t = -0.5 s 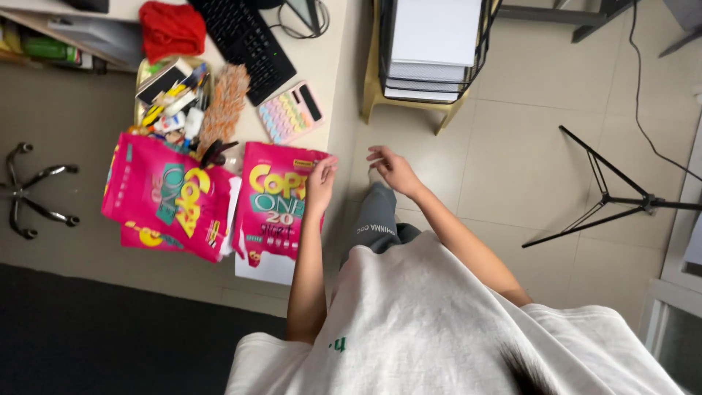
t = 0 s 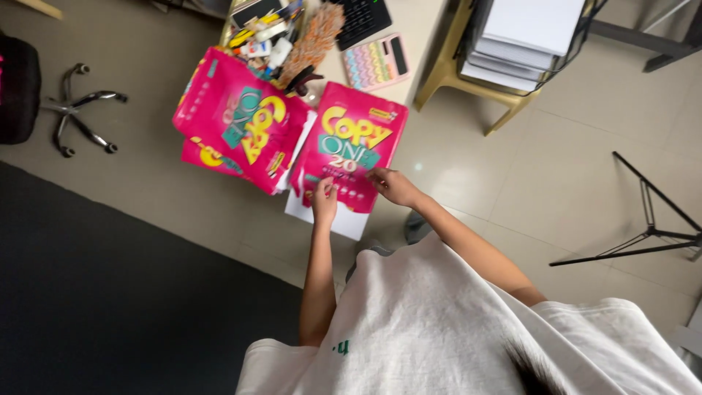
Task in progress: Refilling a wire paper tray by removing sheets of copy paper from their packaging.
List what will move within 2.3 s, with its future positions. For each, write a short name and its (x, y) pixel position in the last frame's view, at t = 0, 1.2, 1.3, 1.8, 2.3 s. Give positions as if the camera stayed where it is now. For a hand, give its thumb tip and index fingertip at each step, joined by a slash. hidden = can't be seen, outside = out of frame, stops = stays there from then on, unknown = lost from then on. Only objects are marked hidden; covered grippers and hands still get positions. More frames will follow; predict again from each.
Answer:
stack of white copy paper: (338, 219) (310, 205) (311, 209) (311, 218) (320, 139)
left hand: (334, 186)/(332, 179) (257, 216)/(291, 210) (246, 218)/(286, 210) (284, 221)/(288, 195) (291, 152)/(294, 148)
right hand: (376, 182)/(368, 174) (325, 226)/(308, 209) (323, 235)/(302, 219) (356, 212)/(365, 184) (368, 143)/(374, 131)

